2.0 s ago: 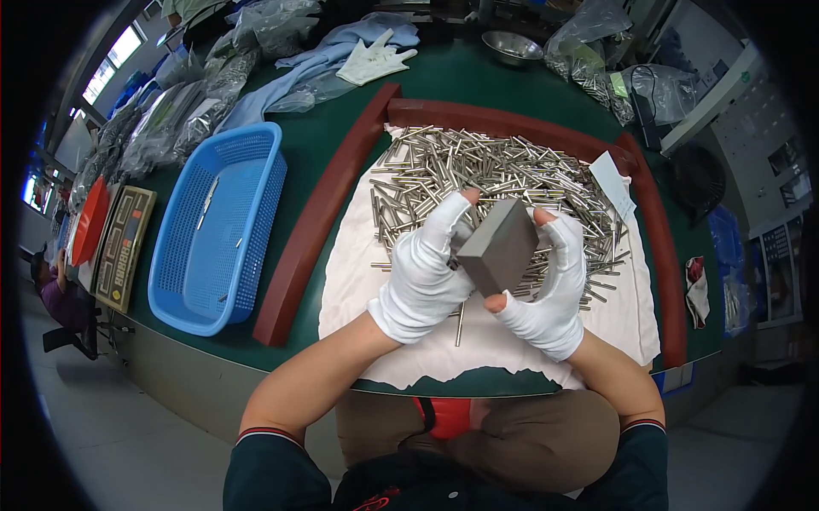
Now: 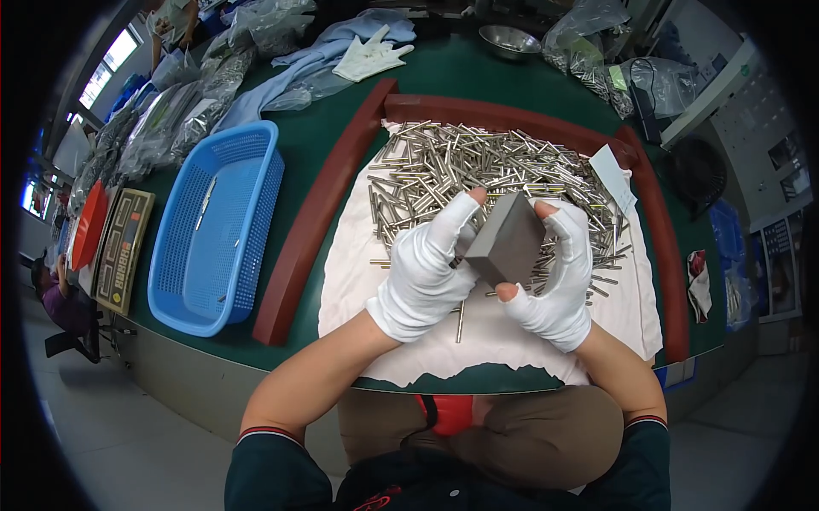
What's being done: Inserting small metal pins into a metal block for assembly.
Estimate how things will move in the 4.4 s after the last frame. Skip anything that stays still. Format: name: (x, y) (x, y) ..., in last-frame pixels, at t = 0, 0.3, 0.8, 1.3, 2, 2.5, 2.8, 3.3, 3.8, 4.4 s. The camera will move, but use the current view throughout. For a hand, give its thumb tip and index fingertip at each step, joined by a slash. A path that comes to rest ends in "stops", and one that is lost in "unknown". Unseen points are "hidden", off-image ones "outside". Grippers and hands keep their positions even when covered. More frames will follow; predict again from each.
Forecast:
grey metal block: (505, 240) (526, 213) (544, 200) (518, 215) (495, 231) (499, 235) (503, 229) (531, 202) (521, 210) (501, 225)
small steel pin: hidden (480, 219) (465, 209) (465, 210) hidden hidden hidden (467, 213) (467, 212) hidden
left hand: (470, 248)/(478, 187) (480, 249)/(474, 182) (478, 239)/(451, 187) (473, 243)/(453, 187) (472, 244)/(464, 181) (468, 245)/(468, 181) (474, 245)/(470, 182) (479, 245)/(454, 188) (476, 246)/(455, 191) (474, 246)/(467, 187)
right hand: (489, 281)/(544, 201) (506, 249)/(554, 187) (528, 225)/(571, 176) (503, 242)/(542, 186) (490, 262)/(523, 199) (494, 260)/(529, 198) (495, 260)/(532, 196) (516, 225)/(553, 181) (508, 231)/(543, 184) (497, 249)/(526, 196)

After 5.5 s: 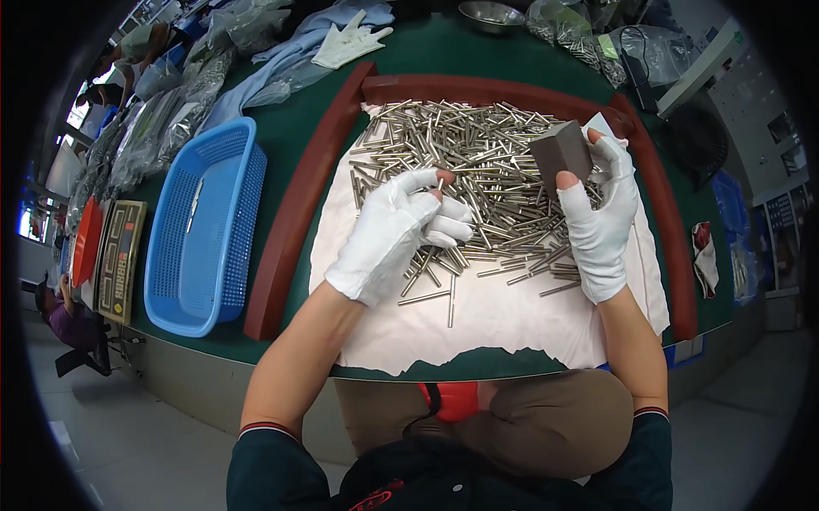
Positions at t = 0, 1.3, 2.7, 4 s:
grey metal block: (561, 155) (572, 151) (605, 140) (617, 214)
small steel pin: (440, 188) (437, 172) hidden (225, 231)
pile of steel pins: (480, 172) (480, 172) (480, 172) (497, 174)
left hand: (437, 186)/(445, 176) (422, 179)/(448, 200) (253, 210)/(241, 191) (465, 254)/(439, 168)
right hand: (548, 174)/(584, 140) (558, 168)/(593, 137) (577, 150)/(629, 126) (591, 233)/(640, 200)

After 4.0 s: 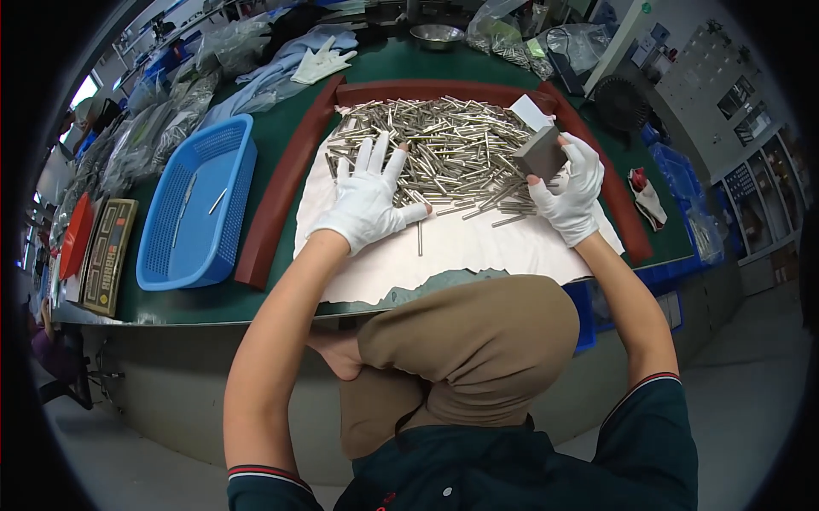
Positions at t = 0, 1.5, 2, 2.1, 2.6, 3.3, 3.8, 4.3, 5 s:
grey metal block: (541, 155) (537, 130) (534, 132) (528, 135) (523, 137) (521, 135) (525, 136) (532, 130) (545, 120)
pile of steel pins: (442, 147) (461, 154) (431, 151) (431, 151) (431, 151) (431, 151) (431, 151) (442, 150) (460, 157)
white cloth: (450, 240) (450, 240) (450, 240) (450, 240) (423, 236) (441, 241) stops
left hand: (422, 211)/(394, 144) (467, 189)/(465, 127) (460, 227)/(452, 152) (418, 284)/(397, 213) (320, 307)/(319, 274) (382, 229)/(385, 219) (393, 221)/(398, 210) (402, 152)/(356, 122) (454, 140)/(442, 113)
right hand: (525, 175)/(557, 138) (522, 160)/(556, 112) (522, 160)/(554, 113) (517, 163)/(548, 114) (515, 163)/(543, 115) (514, 160)/(540, 113) (517, 162)/(542, 117) (526, 151)/(552, 114) (540, 129)/(563, 112)

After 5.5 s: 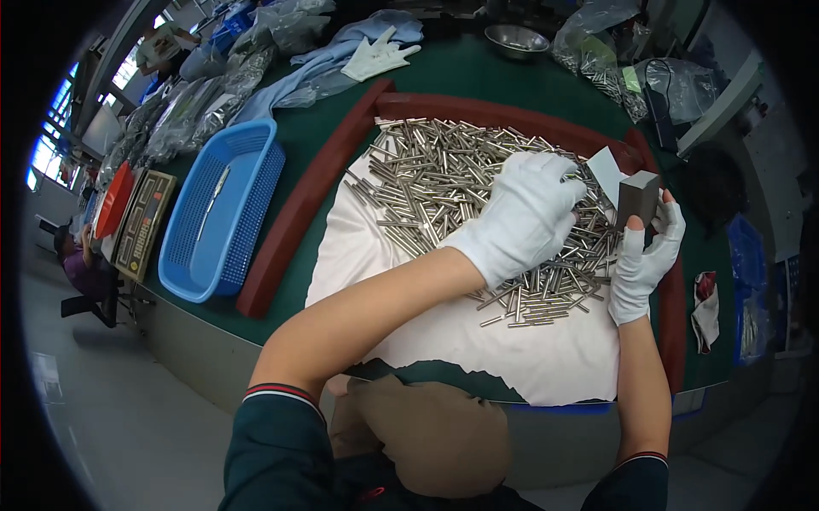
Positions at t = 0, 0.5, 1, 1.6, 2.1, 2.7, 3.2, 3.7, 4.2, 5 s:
grey metal block: (637, 201) (623, 199) (621, 197) (619, 195) (616, 199) (619, 198) (620, 198) (620, 198) (621, 199) (423, 197)
small steel pin: (422, 290) (422, 290) (422, 290) (422, 290) (422, 290) (422, 290) (407, 301) (401, 290) (393, 276) (347, 226)
pile of steel pins: (480, 207) (486, 208) (492, 208) (507, 224) (486, 197) stops
white cloth: (454, 327) (441, 320) (445, 319) (453, 321) (436, 309) (446, 313) stops
left hand: (562, 212)/(571, 190) (343, 198)/(364, 187) (354, 205)/(357, 190) (514, 184)/(519, 158) (307, 351)/(293, 322) (395, 296)/(397, 289) (376, 313)/(393, 299) (361, 312)/(399, 272) (406, 300)/(423, 254) (370, 262)/(361, 198)
right hand: (626, 216)/(663, 194) (607, 215)/(647, 189) (607, 209)/(642, 185) (599, 211)/(642, 183) (602, 219)/(641, 188) (605, 214)/(643, 186) (607, 216)/(643, 186) (609, 216)/(642, 186) (611, 214)/(644, 185) (404, 252)/(455, 159)

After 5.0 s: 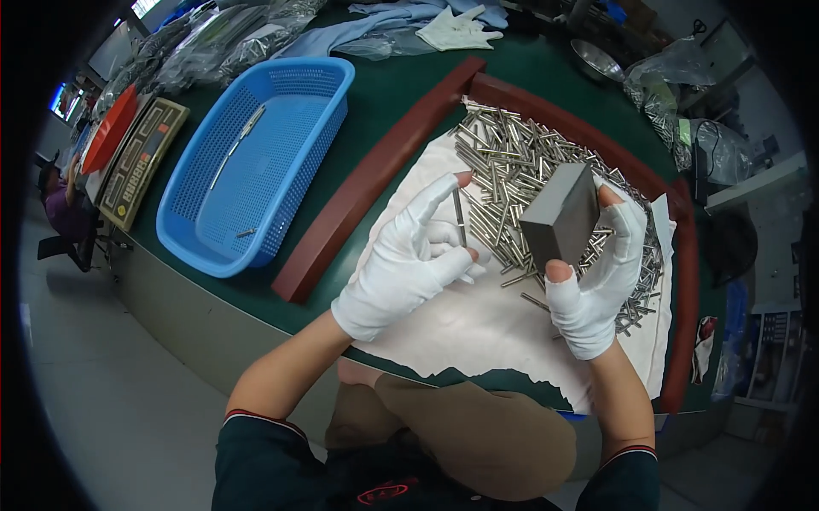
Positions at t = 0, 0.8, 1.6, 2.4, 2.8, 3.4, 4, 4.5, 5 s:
grey metal block: (561, 215) (497, 257) (566, 230) (545, 235) (548, 234) (550, 233) (551, 231) (544, 237) (535, 245)
small steel pin: (459, 218) hidden (455, 230) (445, 236) (437, 219) (439, 219) (447, 228) (449, 229) (461, 225)
left hand: (465, 262)/(455, 184) (457, 264)/(470, 189) (449, 232)/(460, 217) (432, 205)/(444, 208) (445, 223)/(447, 186) (445, 222)/(449, 185) (448, 227)/(449, 192) (464, 255)/(457, 198) (465, 267)/(456, 185)
right hand: (526, 265)/(599, 188) (479, 297)/(528, 229) (558, 261)/(595, 207) (528, 268)/(574, 209) (531, 266)/(576, 210) stops

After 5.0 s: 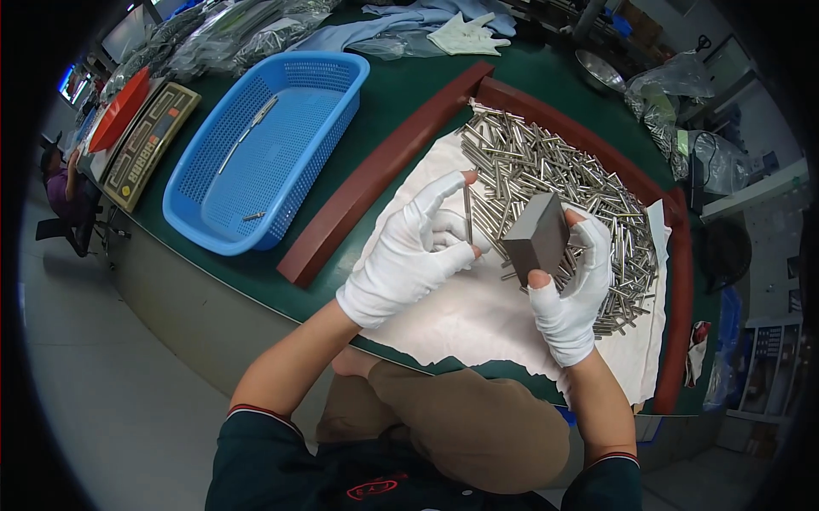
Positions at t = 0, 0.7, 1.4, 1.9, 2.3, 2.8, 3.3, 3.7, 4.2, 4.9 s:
grey metal block: (536, 238) (506, 248) (494, 264) (486, 270) (504, 253) (499, 255) (498, 252) (486, 271) (480, 280) (493, 255)
left hand: (468, 257)/(463, 180) (463, 263)/(491, 190) (459, 263)/(491, 193) (467, 262)/(486, 183) (463, 255)/(480, 184) (455, 255)/(472, 177) (463, 256)/(482, 186) stops
right hand: (514, 273)/(566, 212) (476, 296)/(544, 225) (471, 307)/(537, 232) (466, 310)/(527, 235) (473, 305)/(537, 226) (473, 299)/(534, 225) (471, 295)/(533, 222) (463, 317)/(516, 236) (462, 327)/(513, 240) (471, 302)/(526, 224)

